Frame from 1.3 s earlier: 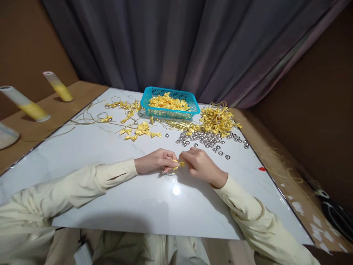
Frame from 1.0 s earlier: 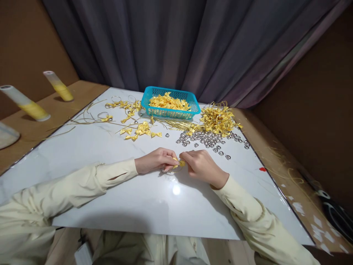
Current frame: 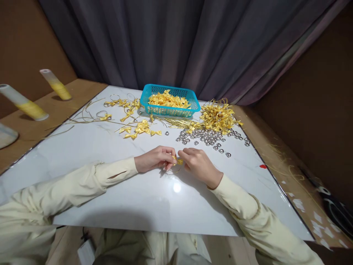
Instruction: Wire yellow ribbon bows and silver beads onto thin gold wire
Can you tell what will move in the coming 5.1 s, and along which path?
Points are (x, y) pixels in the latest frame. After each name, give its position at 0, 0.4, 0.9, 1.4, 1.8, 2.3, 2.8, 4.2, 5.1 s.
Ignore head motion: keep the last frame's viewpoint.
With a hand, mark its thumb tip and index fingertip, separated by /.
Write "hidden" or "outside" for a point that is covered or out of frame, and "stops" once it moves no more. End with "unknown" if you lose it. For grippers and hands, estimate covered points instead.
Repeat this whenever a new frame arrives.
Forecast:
yellow ribbon bow with gold wire loop: (178, 160) (178, 159) (179, 159) (179, 159) (179, 158) (181, 168) (181, 170) (179, 169) (178, 168)
black thread snips: hidden hidden hidden hidden hidden (212, 176) (208, 167) (190, 179) (190, 178)
left hand: (178, 162)/(173, 161) (179, 161)/(174, 162) (179, 157)/(175, 161) (178, 154)/(175, 160) (176, 155)/(176, 159) (184, 163)/(184, 169) (184, 161)/(186, 165) (185, 162)/(187, 162) (185, 163)/(188, 162)
right hand: (188, 159)/(182, 162) (189, 161)/(183, 162) (189, 161)/(184, 161) (189, 162)/(184, 161) (190, 156)/(183, 157) (195, 151)/(194, 149) (213, 174)/(212, 176) (187, 174)/(183, 182) (186, 173)/(182, 179)

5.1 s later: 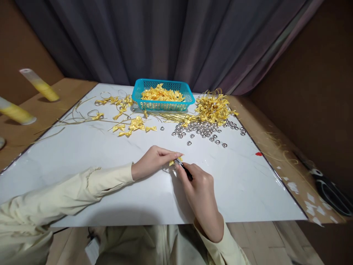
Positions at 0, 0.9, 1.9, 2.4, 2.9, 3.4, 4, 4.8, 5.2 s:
yellow ribbon bow with gold wire loop: (175, 162) (174, 162) (176, 173) (176, 172) (173, 155) (174, 154) (174, 152) stops
black thread snips: (185, 170) (185, 170) (210, 174) hidden hidden hidden hidden hidden hidden
left hand: (181, 156)/(184, 155) (181, 154)/(184, 155) (166, 134)/(162, 143) (178, 178)/(175, 173) (176, 159)/(171, 157) (173, 155)/(168, 155) (173, 157)/(174, 152) (171, 157)/(177, 155) (171, 147)/(168, 150)
right hand: (182, 166)/(179, 172) (181, 165)/(178, 171) (204, 172)/(204, 175) (191, 172)/(186, 167) (180, 156)/(176, 156) (180, 154)/(178, 153) (182, 152)/(179, 150) (184, 150)/(180, 152) (184, 150)/(180, 153)

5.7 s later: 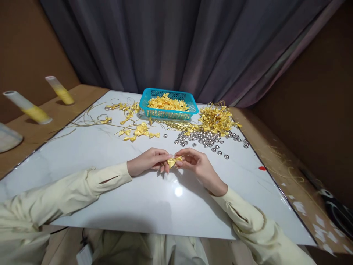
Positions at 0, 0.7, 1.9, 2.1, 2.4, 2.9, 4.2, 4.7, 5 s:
yellow ribbon bow with gold wire loop: (174, 161) (172, 161) (176, 158) (175, 161) (175, 162) (174, 163) (176, 166) (171, 153) (169, 150)
left hand: (175, 156)/(169, 165) (174, 155)/(171, 166) (175, 162)/(175, 158) (176, 166)/(175, 158) (176, 162)/(175, 161) (174, 164)/(174, 161) (177, 167)/(174, 165) (172, 152)/(169, 152) (171, 149)/(169, 150)
right hand: (176, 163)/(177, 157) (176, 162)/(177, 155) (183, 161)/(173, 155) (181, 162)/(173, 154) (181, 160)/(175, 152) (182, 157)/(177, 155) (186, 162)/(175, 154) (177, 157)/(175, 157) (180, 157)/(178, 155)

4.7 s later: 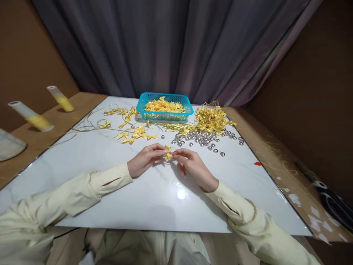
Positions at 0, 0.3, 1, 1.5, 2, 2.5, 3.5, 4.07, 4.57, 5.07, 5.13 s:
yellow ribbon bow with gold wire loop: (168, 153) (165, 150) (166, 158) (170, 157) (169, 156) (170, 157) (170, 158) stops
left hand: (168, 152)/(166, 152) (167, 148)/(166, 150) (168, 159)/(172, 158) (169, 156)/(171, 150) (169, 159)/(169, 156) stops

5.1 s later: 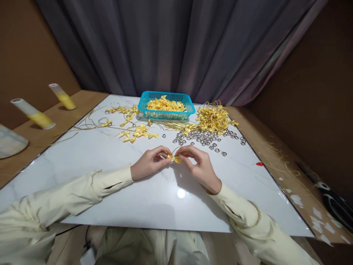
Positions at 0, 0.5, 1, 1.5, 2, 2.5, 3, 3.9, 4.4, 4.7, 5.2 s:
yellow ribbon bow with gold wire loop: (174, 158) (215, 114) hidden hidden hidden hidden hidden hidden hidden hidden hidden
short thin gold wire: hidden hidden hidden hidden hidden (171, 156) (169, 160) (173, 148) (171, 149) (173, 158) (173, 161)
left hand: (171, 160)/(171, 156) (167, 149)/(168, 150) (167, 155)/(162, 161) (167, 187)/(164, 188) (166, 175)/(161, 176) (170, 155)/(173, 162) (166, 156)/(162, 163) (163, 148)/(148, 159) (166, 153)/(161, 162) (169, 160)/(169, 165) (170, 174)/(170, 177)
right hand: (181, 156)/(177, 155) (213, 113)/(215, 110) (206, 85)/(206, 83) (163, 149)/(157, 143) (159, 155)/(165, 154) (166, 152)/(172, 152) (174, 164)/(176, 167) (187, 149)/(183, 153) (184, 149)/(178, 149) (183, 151)/(178, 152) (182, 153)/(177, 155)

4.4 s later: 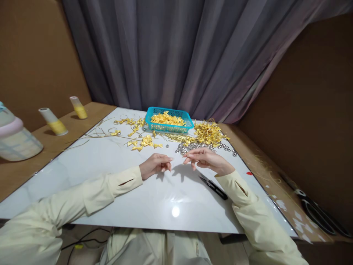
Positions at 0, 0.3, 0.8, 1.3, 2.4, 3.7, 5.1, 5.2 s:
short thin gold wire: (178, 157) (179, 165) (179, 167) (174, 164) (171, 172) (175, 163) (175, 165) (174, 166)
left hand: (174, 160)/(169, 168) (176, 166)/(175, 170) (177, 178)/(176, 182) (177, 167)/(184, 163) (178, 173)/(179, 182) (176, 164)/(175, 171) (175, 168)/(178, 168) (176, 170)/(178, 170)
right hand: (189, 156)/(183, 157) (188, 158)/(183, 160) (187, 160)/(182, 162) (179, 163)/(174, 164) (181, 175)/(174, 176) (179, 163)/(176, 161) (179, 168)/(179, 171) (179, 169)/(178, 172)

